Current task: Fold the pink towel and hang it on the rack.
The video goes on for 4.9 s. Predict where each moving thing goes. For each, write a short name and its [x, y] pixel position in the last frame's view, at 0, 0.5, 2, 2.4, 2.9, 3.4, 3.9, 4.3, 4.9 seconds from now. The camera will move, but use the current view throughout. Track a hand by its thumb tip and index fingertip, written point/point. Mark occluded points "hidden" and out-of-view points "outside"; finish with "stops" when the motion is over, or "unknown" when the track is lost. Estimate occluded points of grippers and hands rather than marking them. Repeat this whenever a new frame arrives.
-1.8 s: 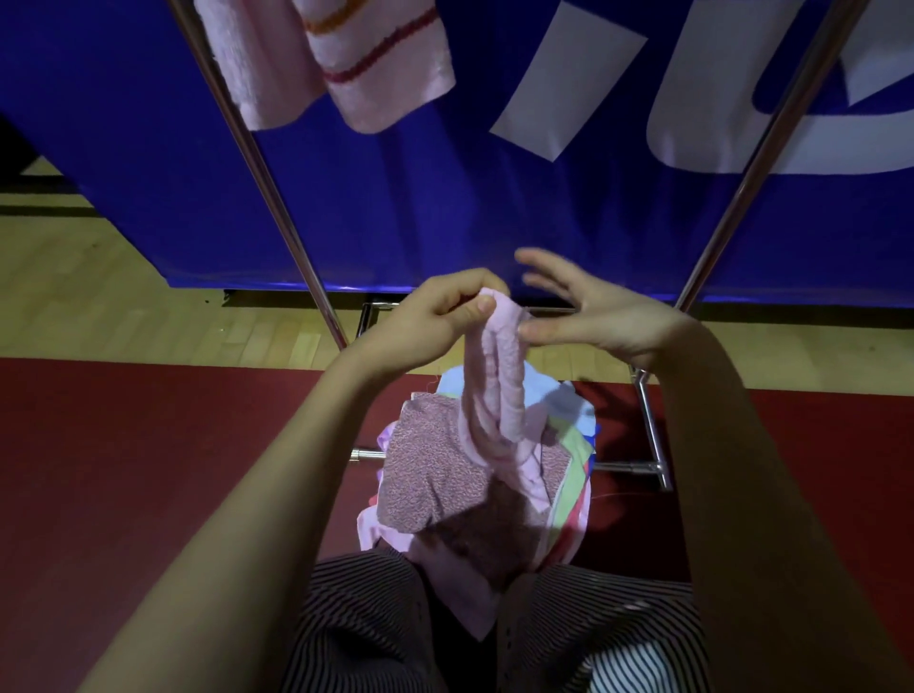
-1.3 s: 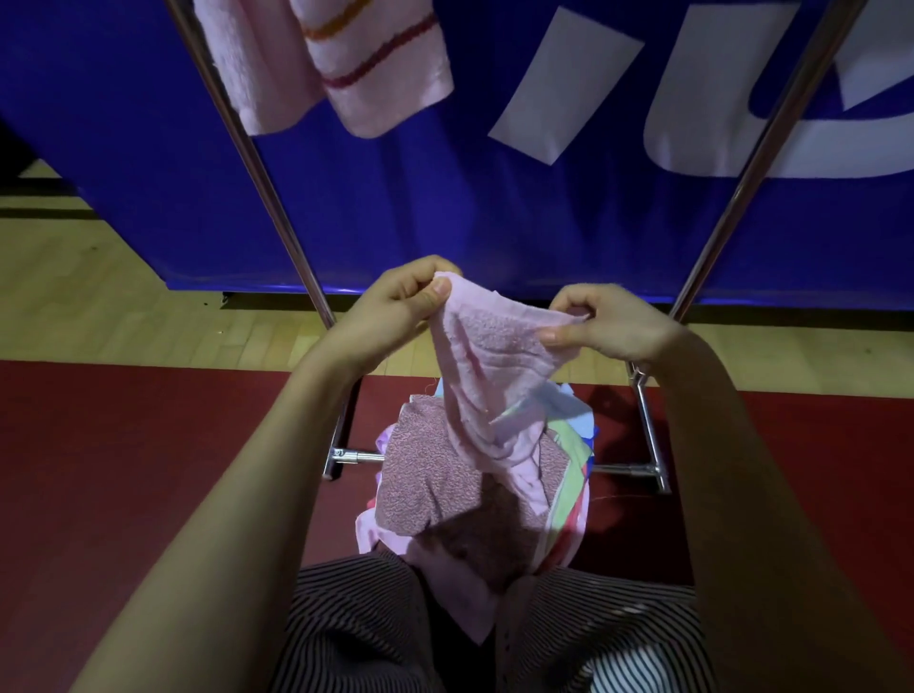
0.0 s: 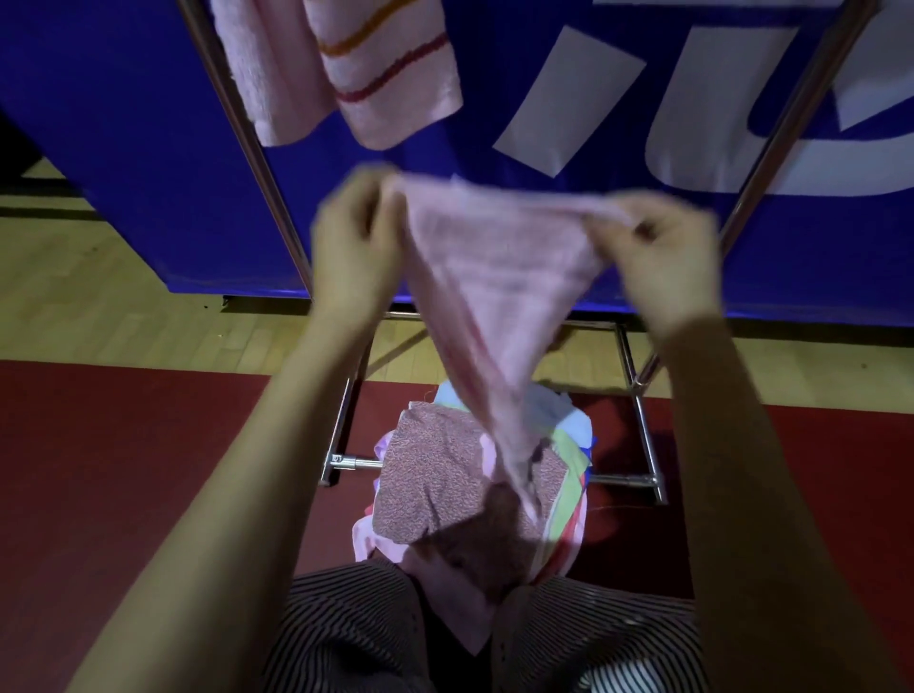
plain pink towel: [497, 307] [482, 279] [506, 340] [507, 356] [520, 425] [507, 388] [504, 378] [503, 347] [516, 322]
left hand: [390, 185]/[408, 198] [359, 114]/[390, 120] [422, 205]/[446, 215] [435, 235]/[445, 258] [515, 252]/[529, 253] [531, 266]/[524, 235] [499, 275]/[523, 273] [487, 216]/[507, 205] [487, 174]/[509, 157]
right hand: [588, 220]/[576, 209] [631, 158]/[624, 140] [629, 207]/[605, 220] [615, 237]/[614, 256] [527, 244]/[498, 262] [591, 205]/[493, 255] [532, 303]/[525, 285] [543, 235]/[542, 212] [547, 179]/[545, 163]

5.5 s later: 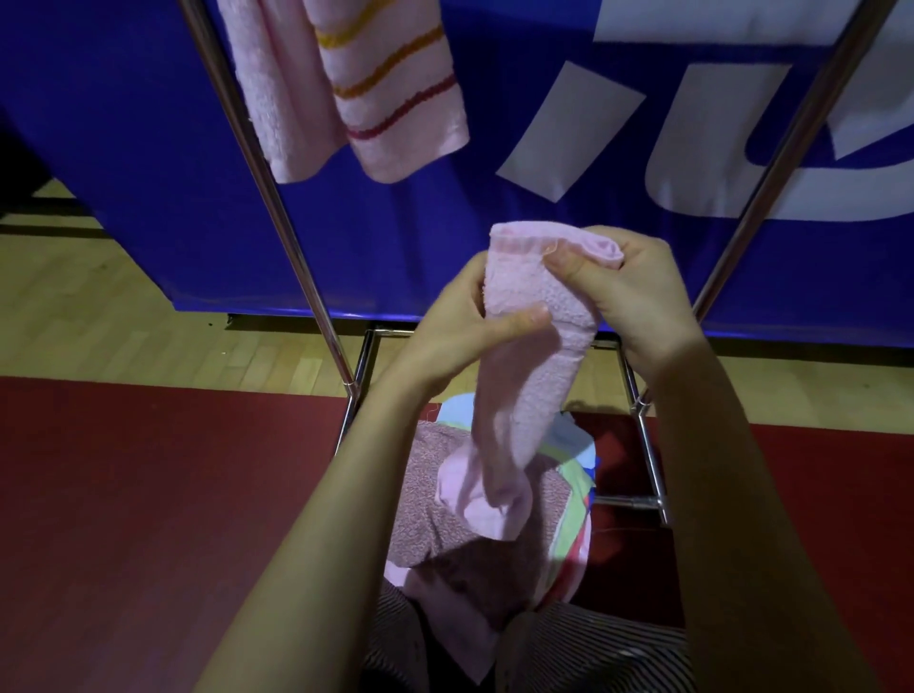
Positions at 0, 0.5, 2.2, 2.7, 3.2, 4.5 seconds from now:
plain pink towel: [521, 379] [554, 345] [614, 322] [622, 318] [480, 410] [480, 391]
left hand: [551, 313]/[533, 261] [546, 423]/[541, 406] [544, 484]/[554, 455] [540, 411]/[538, 427] [515, 358]/[495, 396] [465, 340]/[495, 345]
right hand: [544, 251]/[541, 251] [593, 190]/[591, 179] [713, 123]/[689, 138] unknown

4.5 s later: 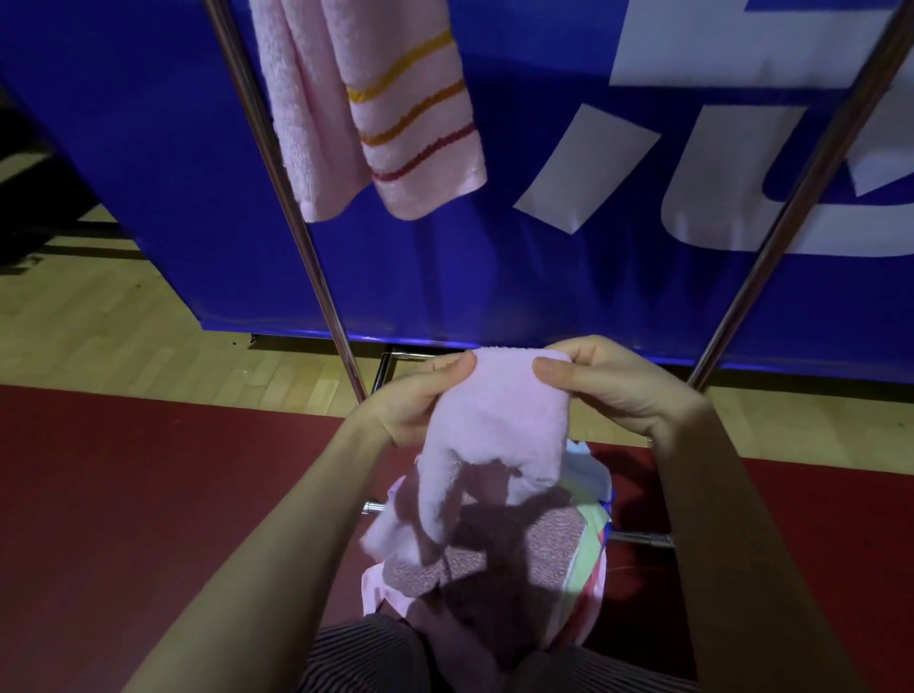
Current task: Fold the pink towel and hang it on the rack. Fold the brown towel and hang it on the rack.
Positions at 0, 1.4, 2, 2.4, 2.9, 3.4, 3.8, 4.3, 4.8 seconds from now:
plain pink towel: [493, 421] hidden hidden outside outside outside [387, 172] stops
left hand: [478, 373]/[508, 377] outside unknown

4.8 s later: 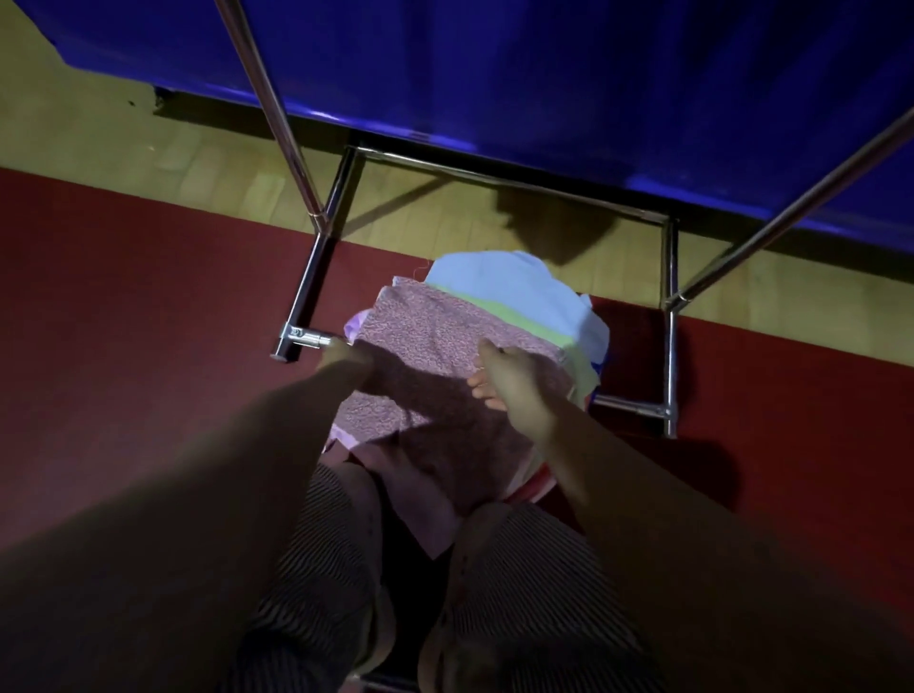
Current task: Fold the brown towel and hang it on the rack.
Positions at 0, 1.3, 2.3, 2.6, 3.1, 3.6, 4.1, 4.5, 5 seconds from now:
brown towel with leaf border: [443, 386] [497, 364] [601, 399] [786, 264] [590, 386] [600, 365] [657, 270] hidden [637, 167]
left hand: [350, 348]/[348, 361] [490, 302]/[468, 271] [604, 165]/[588, 159] [596, 132]/[561, 79] [596, 209]/[545, 226] [493, 244]/[485, 254] outside/[290, 21] unknown
right hand: [483, 338]/[473, 366] [507, 276]/[541, 290] [514, 218]/[518, 170] outside [634, 100]/outside [655, 171]/[675, 195] [899, 29]/[899, 65] outside outside/[837, 98]

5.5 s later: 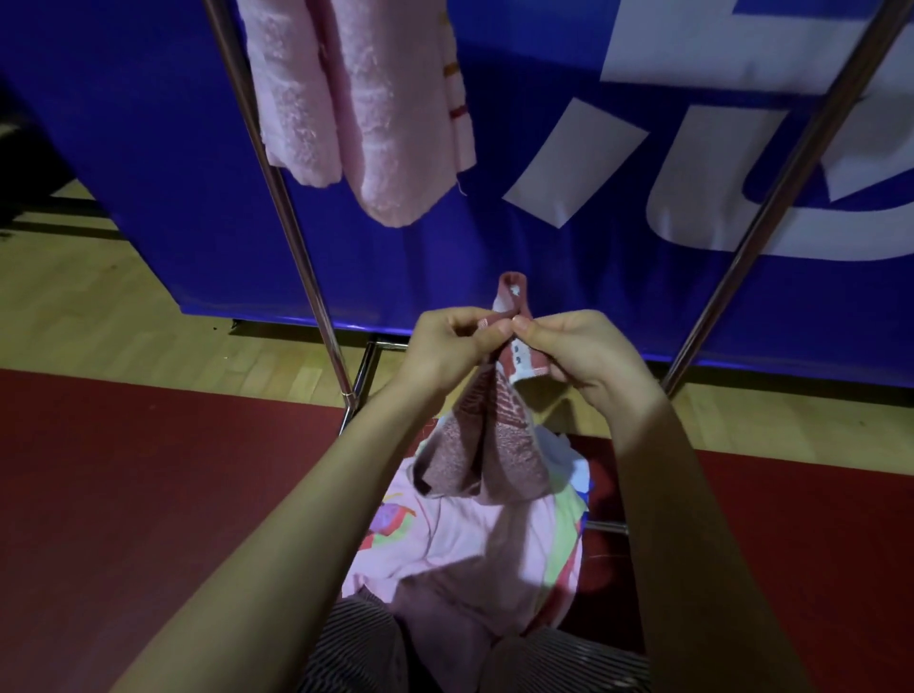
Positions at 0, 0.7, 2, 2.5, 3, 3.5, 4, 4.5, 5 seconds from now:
brown towel with leaf border: [493, 414] [495, 441] [501, 393] [503, 399] [527, 340] [531, 357] [525, 413] [512, 386] [523, 437]
left hand: [510, 327]/[515, 324] [549, 384]/[545, 324] [464, 311]/[465, 319] [468, 321]/[468, 316] [462, 121]/[458, 101] [456, 117]/[446, 152] [541, 163]/[534, 180] [433, 193]/[437, 219] [437, 252]/[438, 274]
right hand: [507, 323]/[499, 336] [542, 288]/[522, 326] [569, 331]/[571, 333] [588, 317]/[591, 319] [672, 118]/[669, 98] [657, 115]/[643, 174] [555, 138]/[538, 194] [622, 184]/[604, 210] [576, 231]/[564, 261]

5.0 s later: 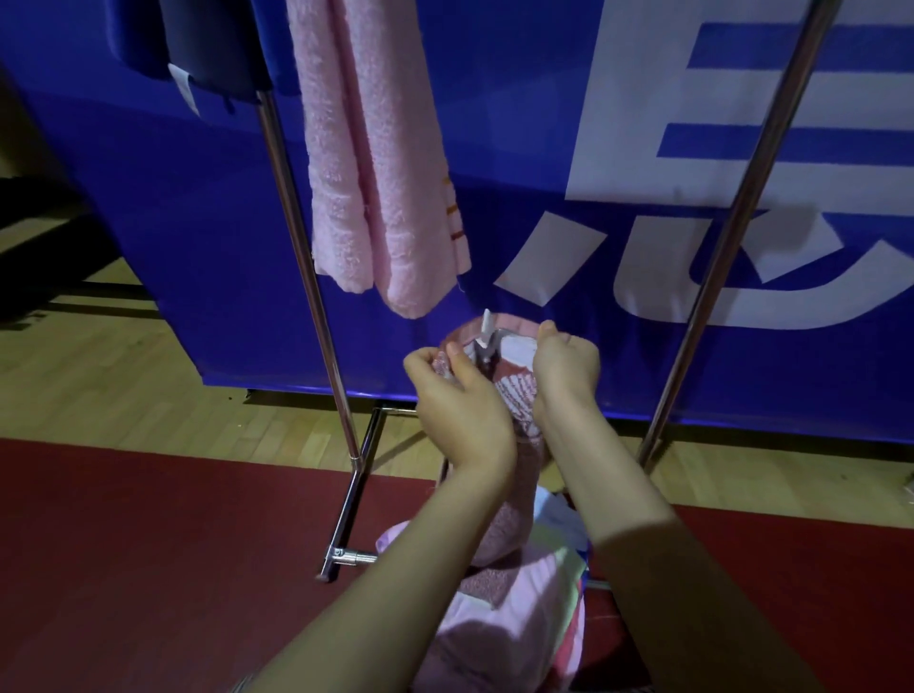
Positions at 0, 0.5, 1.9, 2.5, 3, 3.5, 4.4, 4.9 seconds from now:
brown towel with leaf border: [514, 479] [516, 477] [501, 440] [507, 424] [527, 412] [548, 394] [548, 410] [486, 515]
left hand: [446, 340]/[447, 355] [510, 330]/[516, 333] [493, 342]/[504, 319] [503, 337]/[505, 306] [521, 456]/[523, 439] [472, 454]/[475, 446] [497, 478]/[496, 485] [510, 445]/[503, 470]
right hand: [547, 320]/[539, 343] [522, 316]/[497, 339] [524, 353]/[533, 342] [512, 363]/[509, 343] [533, 322]/[540, 306] [645, 292]/[641, 288] [620, 302]/[616, 298] [533, 374]/[532, 353]

